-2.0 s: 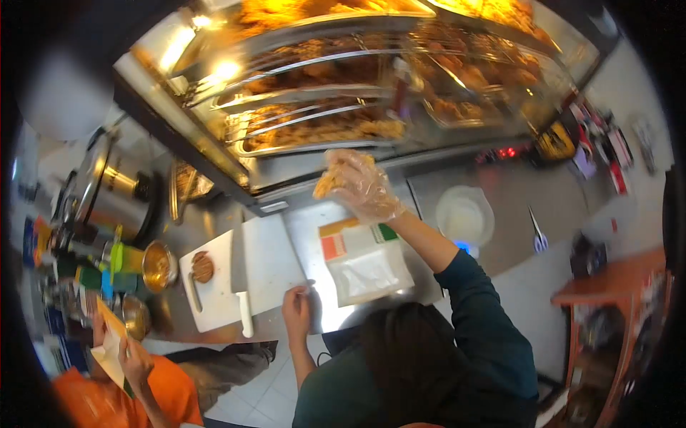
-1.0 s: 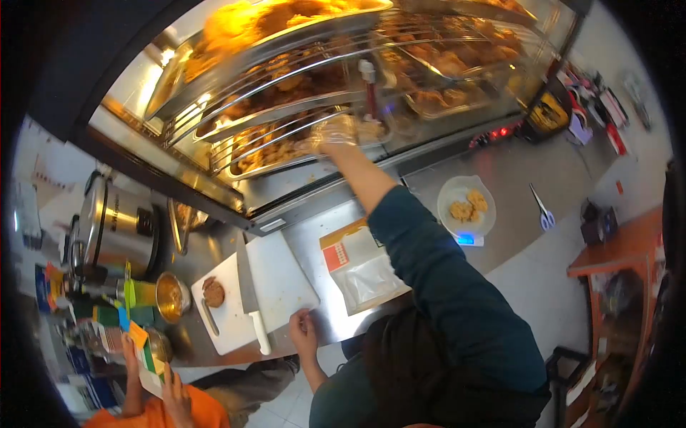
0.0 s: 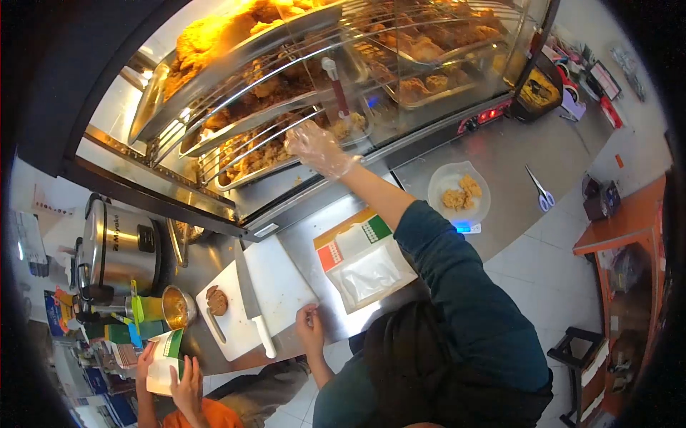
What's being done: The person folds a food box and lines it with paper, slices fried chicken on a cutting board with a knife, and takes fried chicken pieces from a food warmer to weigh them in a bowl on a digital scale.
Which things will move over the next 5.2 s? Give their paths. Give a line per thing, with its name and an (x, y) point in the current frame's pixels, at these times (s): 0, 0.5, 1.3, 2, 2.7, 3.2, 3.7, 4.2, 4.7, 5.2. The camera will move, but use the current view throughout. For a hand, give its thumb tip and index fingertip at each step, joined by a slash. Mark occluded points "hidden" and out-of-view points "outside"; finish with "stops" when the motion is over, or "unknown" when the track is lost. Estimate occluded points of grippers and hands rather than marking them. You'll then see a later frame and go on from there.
sliding glass warmer door with red handle: (422, 62) (422, 62) (422, 62) (427, 54) (345, 72) (256, 114) stops
sliding glass warmer door with red handle: (448, 56) (448, 56) (448, 56) (448, 56) (448, 56) (448, 56) (470, 37) (364, 114) stops
handful of fried chicken pieces: (296, 139) (413, 167) (430, 166) hidden hidden hidden hidden hidden hidden hidden
left hand: (314, 313)/(314, 308) (313, 306)/(313, 300) (311, 311)/(310, 306) (286, 316)/(284, 311) (292, 310)/(290, 303) (301, 336)/(296, 332) (365, 296)/(359, 293) (384, 300)/(379, 296) (381, 320)/(374, 317) (393, 329)/(388, 325)
right hand: (296, 153)/(290, 147) (409, 170)/(408, 162) (432, 164)/(428, 150) (289, 137)/(310, 131) (256, 167)/(252, 140) (468, 56)/(468, 47) (525, 44)/(533, 33) outside outside outside

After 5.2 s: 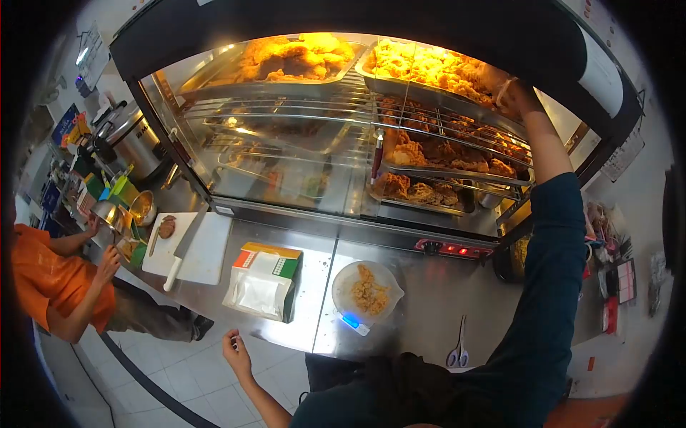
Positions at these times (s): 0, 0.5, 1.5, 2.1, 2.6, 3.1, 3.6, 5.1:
handful of small fried chicken bites: (488, 81) (493, 85) (365, 283) (378, 279) (386, 271) (379, 277) (383, 277) (396, 243)
left hand: (238, 338)/(237, 333) (242, 339)/(241, 334) (261, 353)/(260, 349) (261, 358)/(259, 353) (262, 356)/(262, 352) (263, 355)/(263, 351) (265, 356)/(264, 351) (268, 353)/(267, 349)
right hand: (500, 80)/(496, 67) (496, 81)/(490, 70) (371, 295)/(357, 287) (379, 287)/(376, 277) (385, 276)/(385, 269) (384, 280)/(379, 271) (383, 284)/(376, 275) (401, 232)/(396, 237)

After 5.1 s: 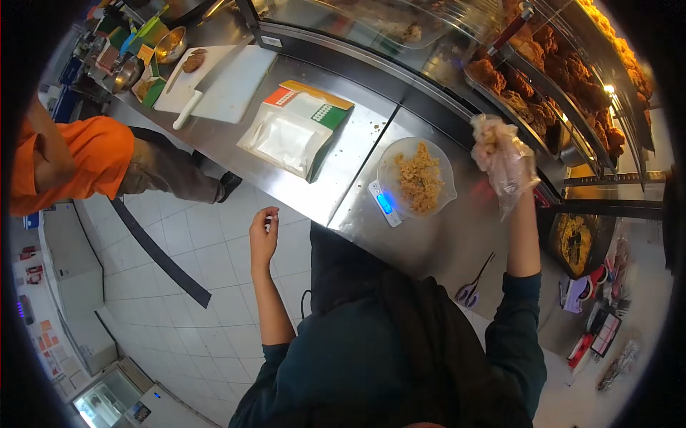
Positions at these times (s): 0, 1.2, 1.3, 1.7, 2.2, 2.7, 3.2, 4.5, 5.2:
handful of small fried chicken bites: (486, 137) (498, 138) (506, 136) (454, 172) (565, 105) (608, 67) hidden hidden hidden
left hand: (276, 217)/(276, 211) (265, 228)/(264, 222) (267, 227)/(267, 221) (267, 225)/(266, 219) (262, 227)/(262, 222) (261, 227)/(260, 223) (266, 211)/(266, 207) (274, 222)/(274, 217) (287, 224)/(286, 219)
right hand: (497, 127)/(487, 130) (511, 132)/(507, 117) (514, 131)/(511, 122) (454, 173)/(450, 164) (571, 111)/(568, 97) (605, 70)/(613, 66) unknown

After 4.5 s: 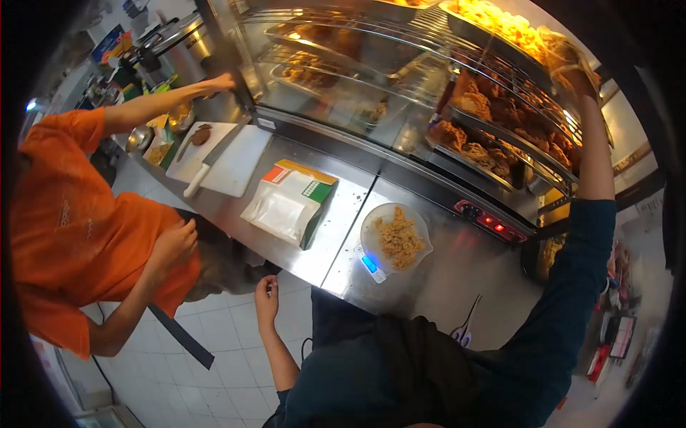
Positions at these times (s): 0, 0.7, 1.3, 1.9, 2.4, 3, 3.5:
translucent plastic bowl: (394, 236) (394, 236) (394, 236) (394, 236) (394, 236) (390, 236) (241, 183)
sliding glass warmer door with red handle: (377, 83) (377, 83) (393, 118) (485, 120) (507, 129) (504, 117) (504, 117)
left hand: (274, 283)/(274, 279) (285, 285)/(285, 281) (305, 271)/(305, 266) (323, 251)/(326, 245) (344, 243)/(346, 236) (363, 247)/(360, 232) (217, 205)/(225, 196)

